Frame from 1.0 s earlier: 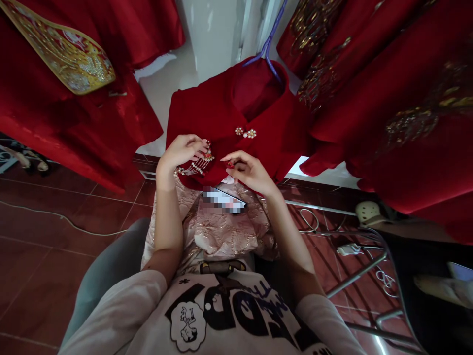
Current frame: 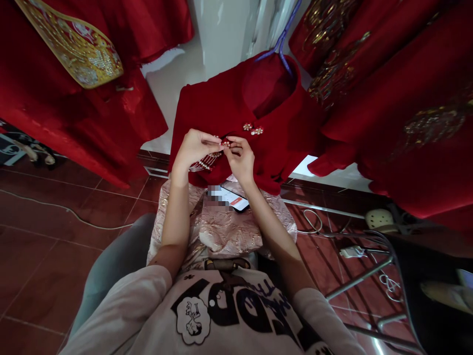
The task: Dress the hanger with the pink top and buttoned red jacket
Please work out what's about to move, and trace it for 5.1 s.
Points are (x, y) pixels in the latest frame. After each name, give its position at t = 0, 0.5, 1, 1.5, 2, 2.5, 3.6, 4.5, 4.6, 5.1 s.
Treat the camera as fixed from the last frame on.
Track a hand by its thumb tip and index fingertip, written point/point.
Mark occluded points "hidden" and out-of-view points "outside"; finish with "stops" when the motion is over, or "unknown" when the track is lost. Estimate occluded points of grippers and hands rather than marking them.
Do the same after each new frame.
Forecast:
left hand: (221, 148)/(223, 142) (217, 149)/(221, 145) (208, 177)/(213, 174) (212, 178)/(218, 176) (217, 178)/(211, 176) (216, 175)/(214, 175) (218, 177)/(213, 174) (222, 150)/(219, 146) (221, 148)/(219, 145) (219, 143)/(217, 146)
right hand: (222, 146)/(225, 138) (226, 144)/(224, 138) (247, 173)/(244, 174) (239, 178)/(244, 179) (222, 173)/(225, 174) (221, 171)/(222, 172) (215, 174)/(226, 174) (230, 182)/(236, 179) (230, 183)/(236, 180) (228, 185)/(234, 182)

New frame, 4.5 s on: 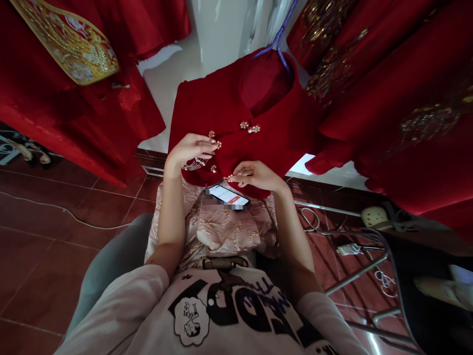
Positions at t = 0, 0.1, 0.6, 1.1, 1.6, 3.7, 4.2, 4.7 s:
red jacket with flower buttons: (239, 120) (240, 120) (238, 122) (242, 119) (251, 133) (252, 148) stops
pink brocade top: (220, 222) (220, 222) (220, 222) (220, 222) (220, 222) (221, 210) (221, 211) (221, 216)
left hand: (220, 149)/(217, 144) (219, 146)/(216, 144) (217, 141)/(215, 144) (239, 135)/(238, 134) (258, 126)/(259, 125) (203, 75)/(203, 91) unknown
right hand: (228, 181)/(234, 178) (227, 182)/(234, 179) (225, 184)/(232, 180) (243, 190)/(248, 185) (253, 186)/(257, 184) (313, 114)/(312, 111) (316, 139)/(317, 142) (312, 146)/(308, 148)

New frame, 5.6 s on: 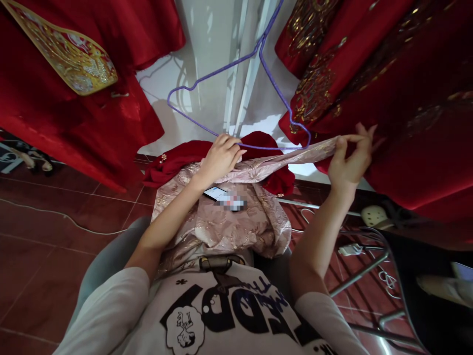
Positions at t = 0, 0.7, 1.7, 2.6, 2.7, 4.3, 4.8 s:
red jacket with flower buttons: (240, 151) (240, 151) (240, 151) (231, 149) (231, 149) (229, 113) (239, 115)
pink brocade top: (223, 219) (220, 216) (214, 210) (215, 213) (215, 213) (215, 220) (215, 220)
purple hanger: (257, 55) (264, 52) (266, 54) (267, 54) (266, 53) (258, 53) (258, 53)
left hand: (243, 149)/(240, 154) (264, 148)/(257, 158) (192, 83)/(188, 107) (164, 153)/(164, 150) (164, 142)/(161, 144) (217, 96)/(206, 99) (220, 101)/(214, 102)
right hand: (339, 141)/(338, 140) (319, 102)/(314, 107) (306, 100)/(312, 115) stops

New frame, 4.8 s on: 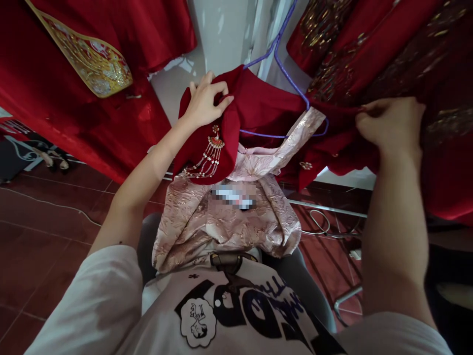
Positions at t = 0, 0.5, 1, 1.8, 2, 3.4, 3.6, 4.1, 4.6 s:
red jacket with flower buttons: (251, 113) (247, 116) (249, 116) (246, 121) stops
left hand: (232, 100)/(225, 100) (240, 104)/(235, 99) (246, 127)/(245, 119) (247, 134)/(249, 133) (248, 140)/(253, 139) (249, 142)/(252, 146) (252, 143)/(256, 142) (252, 156)/(266, 141) (247, 164)/(262, 147)

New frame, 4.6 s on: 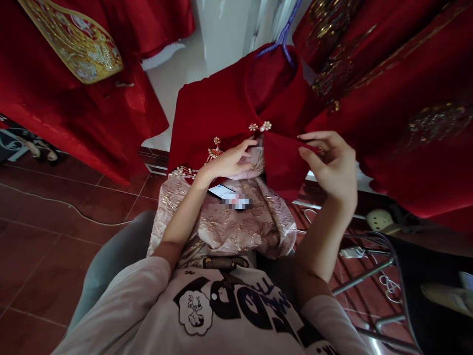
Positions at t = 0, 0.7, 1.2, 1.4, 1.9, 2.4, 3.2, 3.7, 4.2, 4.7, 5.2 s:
left hand: (244, 164)/(260, 146) (212, 155)/(215, 151) (217, 157)/(225, 147) (218, 156)/(225, 149) (215, 149)/(220, 145) (215, 155)/(206, 139) (205, 147)/(212, 141) (184, 127)/(189, 124) (200, 167)/(207, 167) (205, 178)/(216, 181) (214, 174)/(218, 176)
right hand: (296, 151)/(296, 139) (259, 167)/(265, 150) (228, 154)/(233, 144) (227, 151)/(232, 142) (223, 146)/(227, 137) (235, 152)/(230, 144) (248, 175)/(246, 170) (243, 179)/(242, 175) (240, 179)/(239, 176) (239, 176)/(241, 171) (222, 173)/(226, 173)

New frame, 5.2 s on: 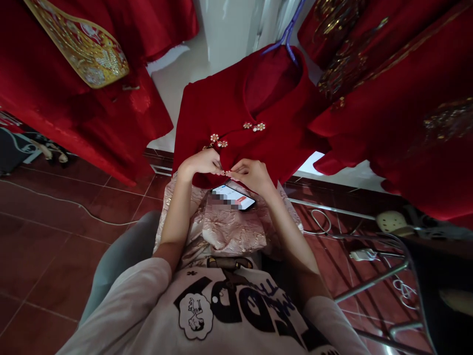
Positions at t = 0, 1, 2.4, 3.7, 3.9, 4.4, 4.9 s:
left hand: (218, 175)/(222, 176) (209, 175)/(217, 177) (221, 175)/(220, 174) (217, 146)/(218, 145) (219, 145)/(219, 144) (221, 143)/(223, 144) (237, 130)/(239, 128)
right hand: (226, 173)/(231, 173) (238, 158)/(240, 158) (224, 175)/(231, 173) (237, 184)/(242, 181) (236, 184)/(242, 180) (236, 183)/(242, 179) (245, 187)/(252, 183)

